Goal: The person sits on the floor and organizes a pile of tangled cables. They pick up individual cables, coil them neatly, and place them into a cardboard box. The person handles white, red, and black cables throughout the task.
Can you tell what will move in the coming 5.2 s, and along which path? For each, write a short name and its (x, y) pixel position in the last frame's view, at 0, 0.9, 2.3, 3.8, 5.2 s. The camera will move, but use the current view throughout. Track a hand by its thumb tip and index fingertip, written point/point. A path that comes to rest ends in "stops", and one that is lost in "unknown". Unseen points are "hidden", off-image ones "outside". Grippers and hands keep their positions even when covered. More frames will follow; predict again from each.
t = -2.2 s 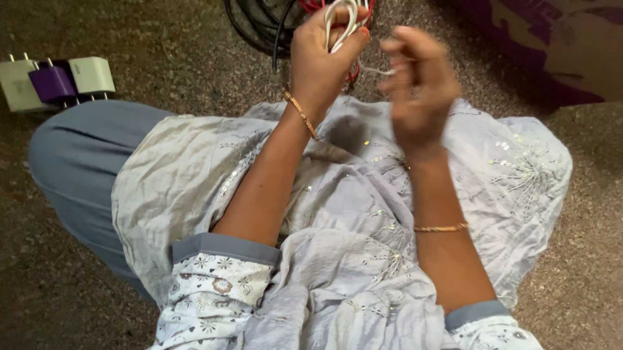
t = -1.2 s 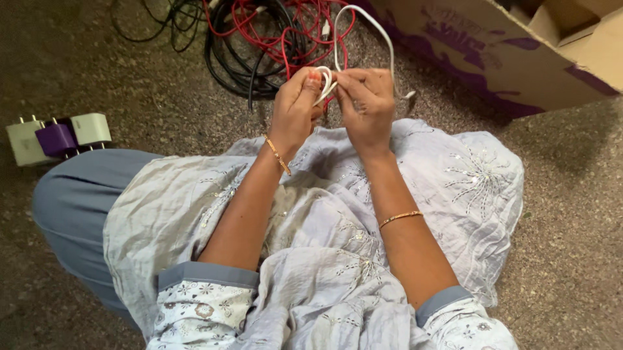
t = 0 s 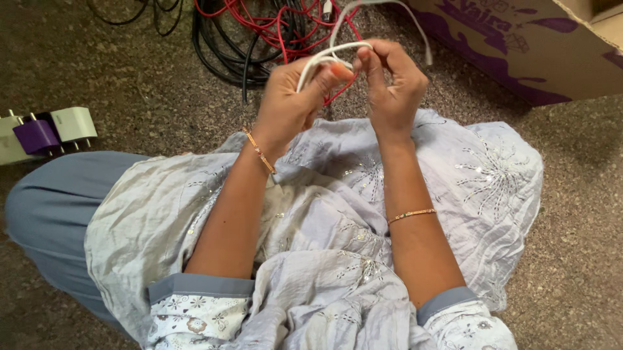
white USB cable: (326, 60) (275, 73) (302, 78) (297, 75) (264, 83)
left hand: (334, 69)/(347, 76) (257, 44)/(284, 58) (296, 42)/(309, 36) (310, 51)/(329, 56) (262, 28)/(277, 58)
right hand: (364, 49)/(362, 42) (301, 106)/(303, 92) (326, 94)/(314, 77) (328, 88)/(330, 84) (301, 137)/(308, 128)

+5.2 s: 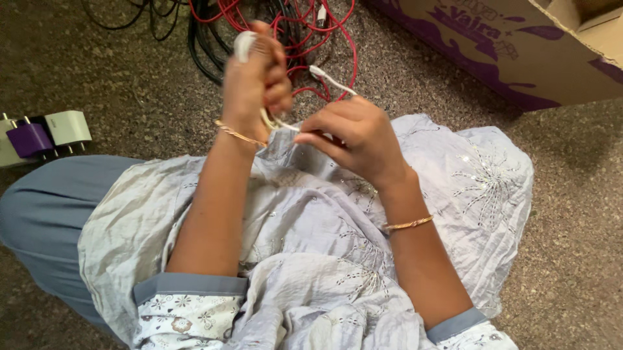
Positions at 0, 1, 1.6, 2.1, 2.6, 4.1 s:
white USB cable: (261, 87) (295, 137) (312, 129) (318, 110) (311, 89) (286, 79)
left hand: (259, 34)/(274, 64) (332, 104)/(330, 119) (334, 148)/(343, 132) (336, 99)/(348, 95) (310, 61)/(336, 50) (253, 45)/(281, 47)
right hand: (298, 141)/(305, 132) (310, 128)/(312, 119) (330, 111)/(335, 103) (341, 79)/(341, 76) (333, 83)/(333, 75) (329, 90)/(297, 108)

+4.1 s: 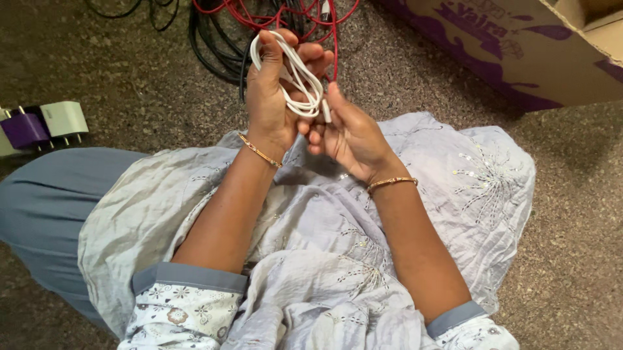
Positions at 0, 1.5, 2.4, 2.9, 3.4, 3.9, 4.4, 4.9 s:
white USB cable: (292, 76) (324, 96) (311, 92) (306, 94) (309, 98) (306, 104) (302, 122) (303, 106)
left hand: (260, 41)/(288, 44) (328, 63)/(341, 60) (320, 58)/(328, 45) (308, 59)/(308, 37) (309, 63)/(311, 48) (296, 38)/(309, 55) (282, 28)/(306, 54) (315, 49)/(317, 56)
right hand: (335, 88)/(302, 106) (341, 94)/(330, 80) (328, 94)/(311, 110) (313, 116)/(297, 109) (312, 133)/(305, 127) (309, 138)/(301, 135) (302, 143)/(297, 143) (302, 147)/(296, 148)

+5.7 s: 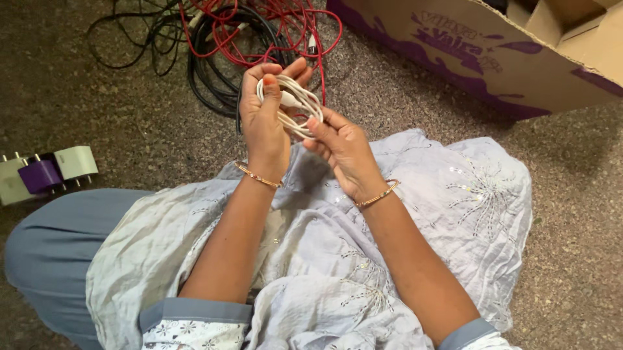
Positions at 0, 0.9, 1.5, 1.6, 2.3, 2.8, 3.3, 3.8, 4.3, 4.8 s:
white USB cable: (291, 105) (379, 77) (516, 49) (508, 59) (515, 78) (508, 62) (513, 53) (518, 43) (423, 45) (354, 126)
left hand: (267, 77)/(279, 71) (297, 91)/(312, 95) (318, 113)/(323, 112) (317, 113)/(324, 112) (320, 111)/(327, 109) (320, 113)/(327, 111) (319, 112)/(326, 109) (320, 110)/(327, 109) (363, 137)/(329, 76) (337, 114)/(339, 81)
right hand: (313, 121)/(304, 109) (411, 89)/(395, 80) (545, 45)/(534, 46) (527, 64)/(519, 65) (517, 95)/(515, 90) (513, 65)/(516, 71) (502, 83)/(488, 73) (515, 54)/(516, 54) (461, 38)/(478, 21) (362, 113)/(357, 121)

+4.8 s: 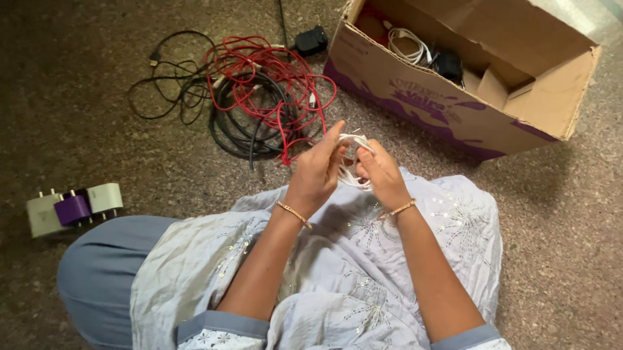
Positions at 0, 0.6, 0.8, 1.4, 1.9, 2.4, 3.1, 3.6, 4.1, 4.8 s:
white USB cable: (354, 160) (346, 164) (351, 159) (357, 147) (360, 138) (352, 133) (354, 131) (341, 153) (331, 150) (340, 152)
left hand: (339, 151)/(340, 124) (326, 148)/(332, 137) (328, 143)/(333, 141) (347, 172)/(345, 159) (348, 165)/(349, 159) (334, 159)/(332, 153) (336, 159)/(335, 146) (334, 161)/(342, 159) (320, 150)/(331, 149) (318, 138)/(329, 155)
right hand: (361, 150)/(356, 157) (355, 149)/(352, 164) (367, 141)/(358, 161) (378, 134)/(363, 149) (381, 135)/(366, 145) (364, 134)/(355, 140) (369, 136)/(358, 142) (353, 151)/(356, 153) (348, 155)/(340, 128) (349, 149)/(343, 125)

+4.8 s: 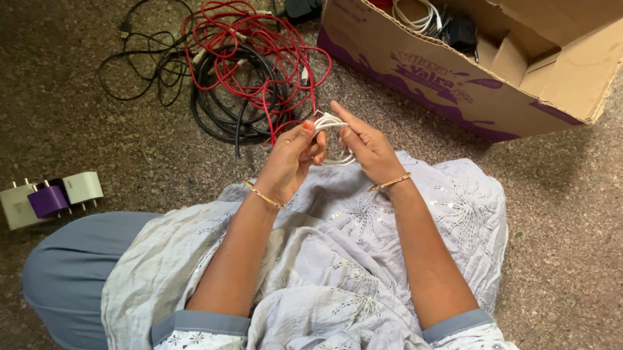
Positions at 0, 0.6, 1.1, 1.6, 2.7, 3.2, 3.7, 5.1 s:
white USB cable: (332, 137) (329, 144) (328, 147) (400, 112) hidden hidden hidden hidden
tangled red cable: (256, 54) (256, 54) (256, 54) (256, 54) (256, 54) (256, 54) (256, 54) (261, 79)
left hand: (307, 122)/(320, 140) (307, 124)/(313, 137) (308, 126)/(311, 142) (303, 121)/(323, 144) (300, 122)/(319, 135) (306, 151)/(324, 138) (308, 144)/(324, 142) (265, 138)/(269, 121)
right hand: (342, 133)/(336, 106) (339, 132)/(326, 125) (330, 141)/(330, 128) (425, 102)/(416, 94) (507, 108)/(499, 99) (521, 102)/(514, 79) (454, 86)/(443, 94) (306, 157)/(303, 154)

